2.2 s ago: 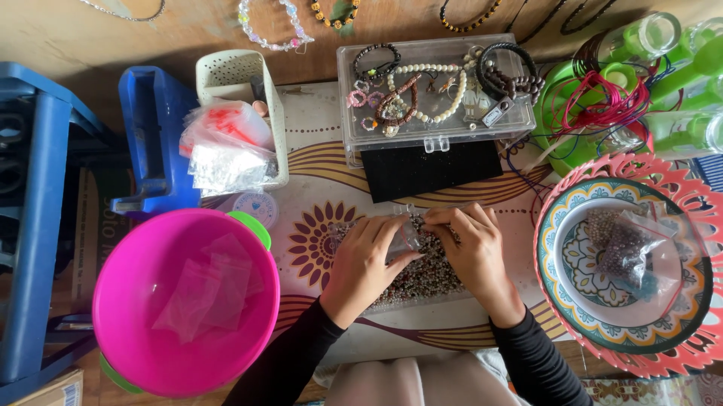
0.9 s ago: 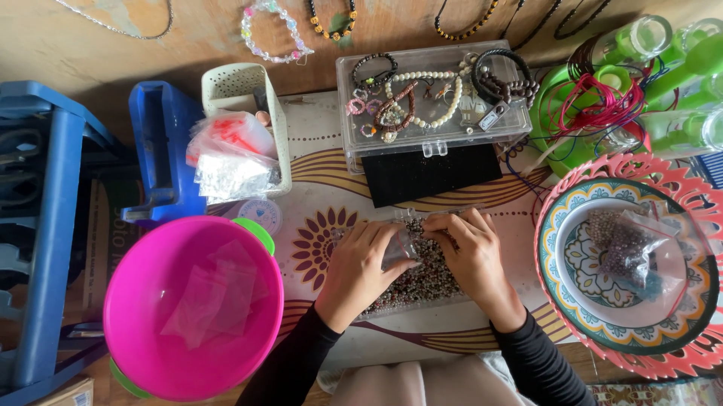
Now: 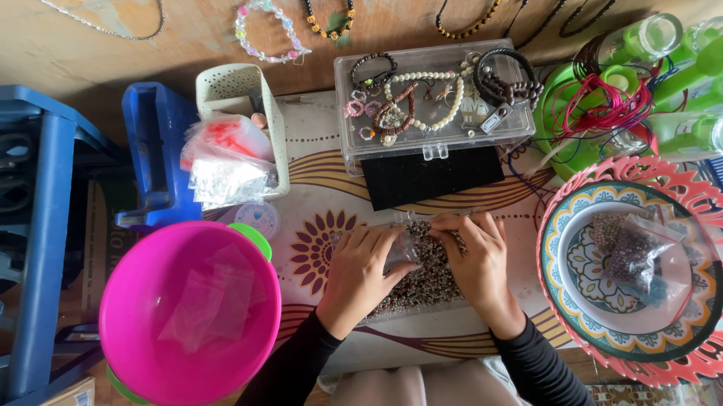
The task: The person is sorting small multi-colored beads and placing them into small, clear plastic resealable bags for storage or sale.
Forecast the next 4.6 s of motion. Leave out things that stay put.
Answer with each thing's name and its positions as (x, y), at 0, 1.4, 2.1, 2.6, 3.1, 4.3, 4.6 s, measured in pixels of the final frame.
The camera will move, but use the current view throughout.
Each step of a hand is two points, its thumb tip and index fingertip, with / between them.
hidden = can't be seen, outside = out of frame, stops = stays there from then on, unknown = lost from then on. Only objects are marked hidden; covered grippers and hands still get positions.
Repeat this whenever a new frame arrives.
small clear zip bag with beads: (402, 251) (404, 251) (403, 252) (404, 253) (403, 253) (403, 255) (410, 266)
left hand: (418, 263)/(404, 225) (420, 264)/(406, 227) (419, 265)/(407, 227) (418, 266)/(406, 228) (419, 266)/(406, 228) (419, 269)/(406, 229) (423, 282)/(415, 240)
right hand: (432, 226)/(434, 226) (436, 232)/(439, 234) (435, 227)/(439, 229) (433, 225)/(435, 226) (435, 225)/(435, 226) (445, 227)/(442, 230) (433, 260)/(432, 261)

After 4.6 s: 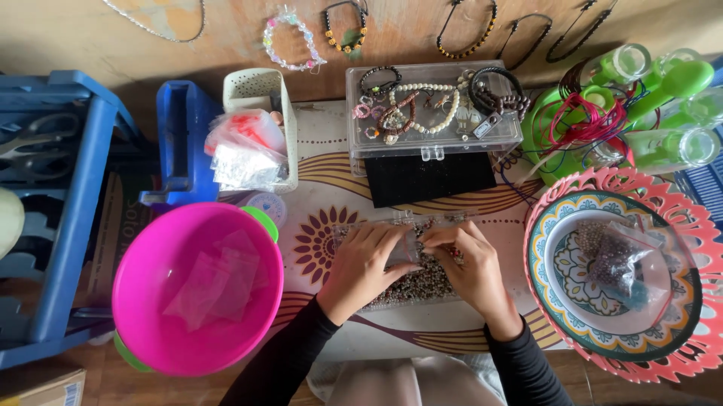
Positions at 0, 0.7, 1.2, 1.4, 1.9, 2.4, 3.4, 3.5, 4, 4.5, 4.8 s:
small clear zip bag with beads: (404, 249) (405, 224) (403, 226) (400, 219) (393, 231) stops
black tweezers: (438, 249) (451, 234) (459, 223) (457, 221) (447, 228) (439, 234) (437, 228) (437, 227) (436, 230) (423, 228) (423, 231)
left hand: (416, 265)/(410, 224) (366, 228)/(376, 207) (362, 253)/(370, 195) (362, 246)/(362, 187) (357, 255)/(352, 178) (366, 239)/(370, 189) (366, 239)/(369, 192) (366, 239)/(368, 192) (366, 239)/(369, 192) (367, 237)/(372, 196) (374, 239)/(376, 196)
right hand: (426, 243)/(425, 241) (442, 230)/(445, 232) (451, 232)/(461, 222) (451, 230)/(450, 217) (432, 241)/(433, 225) (431, 242)/(433, 232) (444, 237)/(442, 227) (443, 234)/(442, 227) (447, 234)/(440, 228) (439, 235)/(436, 225) (435, 238)/(435, 228)

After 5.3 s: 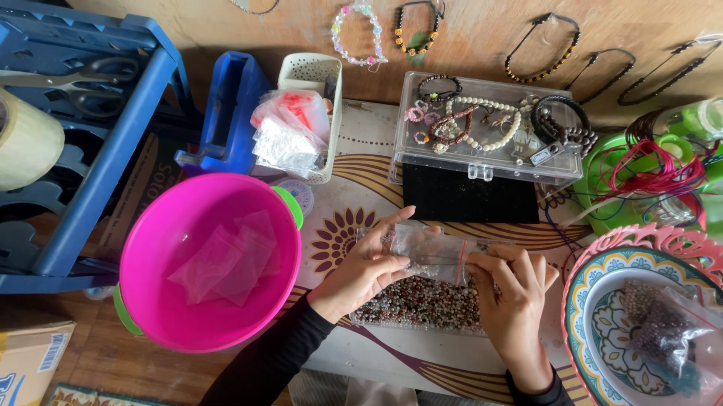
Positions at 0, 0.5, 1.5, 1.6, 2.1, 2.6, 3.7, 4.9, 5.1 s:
small clear zip bag with beads: (428, 254) (430, 256) (436, 255) (437, 255) (436, 254) (436, 253) (426, 249) (404, 228) (405, 233)
black tweezers: (454, 265) (449, 267) (455, 266) (456, 266) (462, 267) (463, 266) (488, 262) (471, 257) (457, 263)
left hand: (403, 265)/(414, 208) (396, 272)/(414, 208) (403, 269)/(408, 197) (404, 270)/(409, 197) (407, 270)/(409, 199) (406, 270)/(410, 198) (393, 256)/(405, 202) (388, 251)/(414, 217) (385, 251)/(419, 219)
right hand: (473, 267)/(470, 258) (467, 273)/(459, 265) (474, 273)/(468, 267) (474, 271)/(466, 262) (486, 273)/(475, 264) (484, 269)/(474, 262) (511, 272)/(497, 261) (479, 260)/(480, 254) (464, 269)/(466, 262)

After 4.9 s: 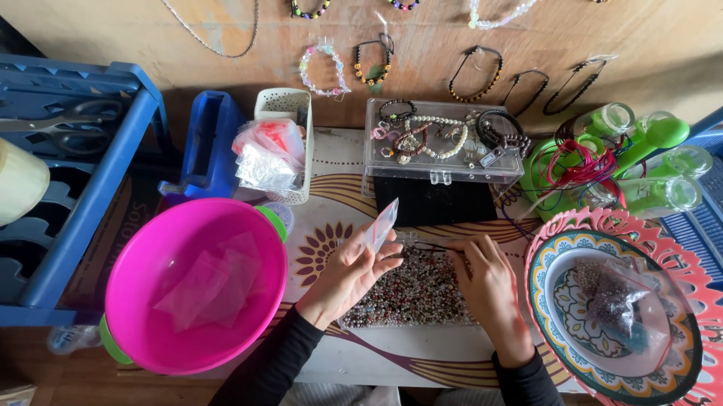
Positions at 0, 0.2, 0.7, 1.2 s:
small clear zip bag with beads: (381, 227) (382, 229) (367, 221) (400, 203)
black tweezers: (442, 249) (431, 257) (441, 255) (413, 237)
left hand: (369, 245)/(389, 218) (366, 245)/(393, 218) (351, 234)/(383, 223) (391, 216)/(411, 185)
right hand: (449, 251)/(450, 246) (437, 260)/(438, 255) (451, 260)/(449, 252) (419, 239)/(422, 230)

